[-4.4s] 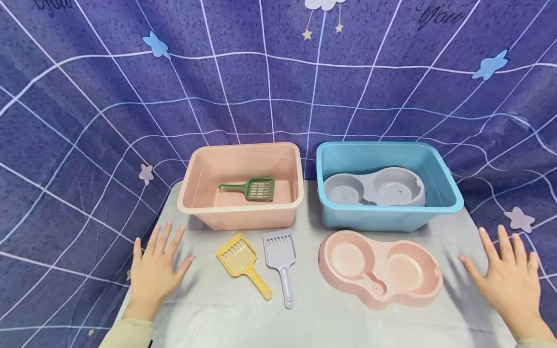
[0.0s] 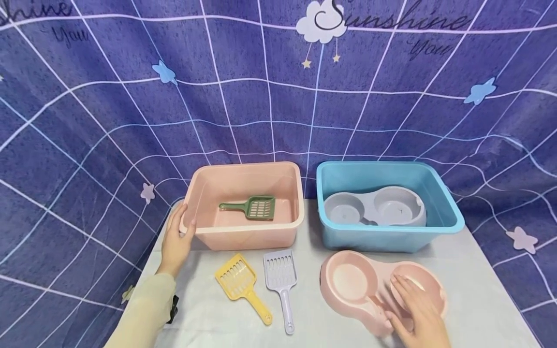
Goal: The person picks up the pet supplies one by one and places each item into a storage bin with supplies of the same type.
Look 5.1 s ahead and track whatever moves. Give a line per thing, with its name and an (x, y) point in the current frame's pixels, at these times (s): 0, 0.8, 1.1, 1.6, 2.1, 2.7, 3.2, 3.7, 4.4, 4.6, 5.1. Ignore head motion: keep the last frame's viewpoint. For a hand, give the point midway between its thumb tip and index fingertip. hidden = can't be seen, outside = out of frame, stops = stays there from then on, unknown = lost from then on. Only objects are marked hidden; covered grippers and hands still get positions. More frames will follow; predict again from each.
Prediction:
right hand: (383, 295) (346, 304) (334, 305) (313, 309) (299, 308) (293, 305) (284, 304) (282, 300) stops

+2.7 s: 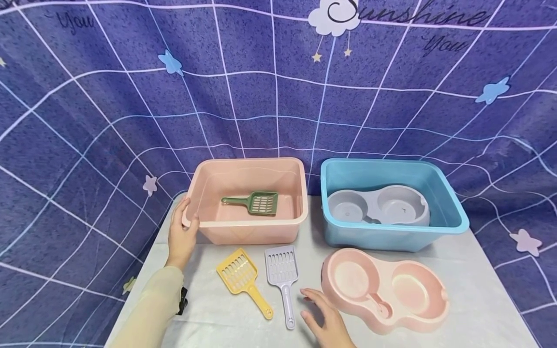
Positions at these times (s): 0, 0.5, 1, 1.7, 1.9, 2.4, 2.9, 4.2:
right hand: (295, 301) (286, 300) (284, 296) stops

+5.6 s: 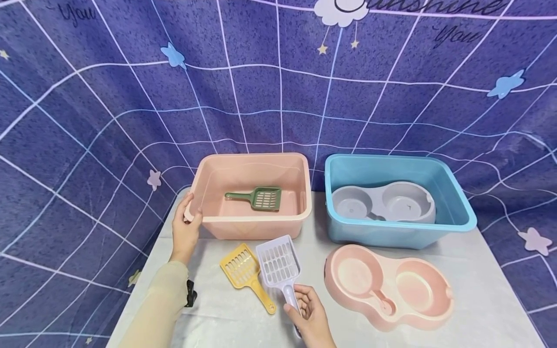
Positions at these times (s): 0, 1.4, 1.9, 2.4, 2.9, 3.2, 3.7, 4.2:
light purple litter scoop: (282, 274) (285, 267) (284, 263) (282, 254) (278, 247) (277, 242) (282, 229) (281, 223)
right hand: (283, 296) (286, 290) (286, 285) (283, 277) (278, 268) (276, 263) (281, 250) (280, 244)

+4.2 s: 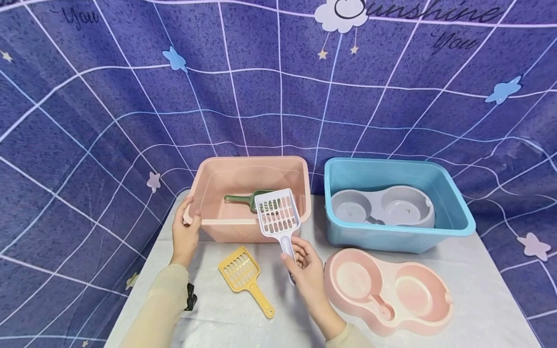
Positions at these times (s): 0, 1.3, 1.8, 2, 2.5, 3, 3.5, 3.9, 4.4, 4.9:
light purple litter scoop: (280, 226) (278, 207) (275, 201) (275, 197) (273, 192) (273, 186) (272, 182) (270, 180) stops
right hand: (279, 247) (278, 227) (277, 219) (277, 215) (274, 208) (273, 202) (272, 197) (272, 193) stops

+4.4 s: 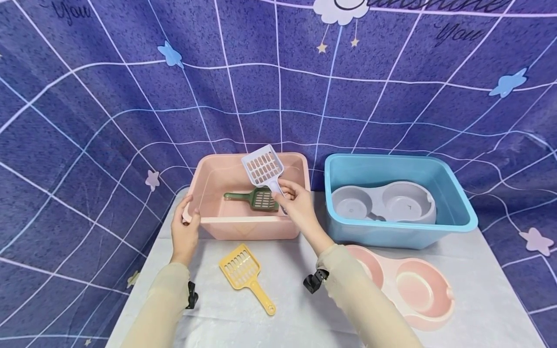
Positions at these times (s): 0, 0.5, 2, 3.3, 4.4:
light purple litter scoop: (267, 174) (267, 175) (261, 213) stops
right hand: (269, 187) (270, 187) (271, 186) (277, 193) (275, 213)

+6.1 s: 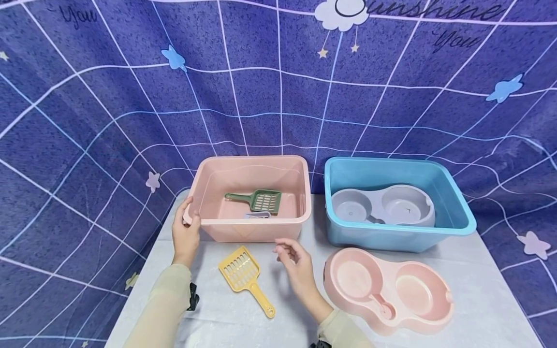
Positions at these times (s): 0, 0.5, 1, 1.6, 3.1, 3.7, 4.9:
right hand: (271, 245) (267, 254) (265, 262) (264, 271) (258, 286) (253, 290) (251, 292)

